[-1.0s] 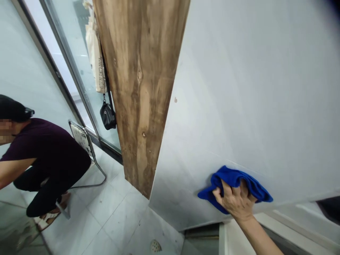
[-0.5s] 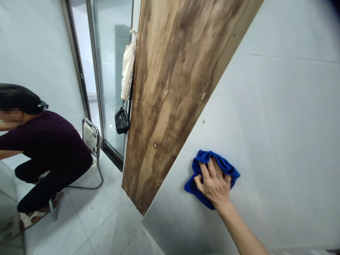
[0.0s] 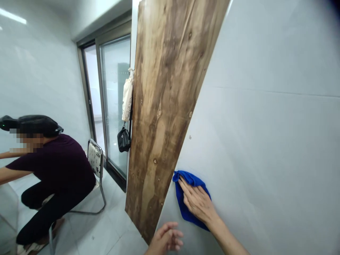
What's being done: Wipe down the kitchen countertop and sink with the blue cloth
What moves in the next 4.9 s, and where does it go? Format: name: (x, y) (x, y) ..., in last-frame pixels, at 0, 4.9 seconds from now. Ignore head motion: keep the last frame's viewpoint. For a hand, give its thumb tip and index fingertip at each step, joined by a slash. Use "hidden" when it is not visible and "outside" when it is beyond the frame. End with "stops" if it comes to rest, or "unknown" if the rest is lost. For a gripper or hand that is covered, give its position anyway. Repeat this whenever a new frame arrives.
blue cloth: (191, 197) (198, 206)
left hand: (173, 231)/(177, 226) (205, 214)/(209, 212)
right hand: (188, 195)/(179, 181) (308, 254)/(331, 254)

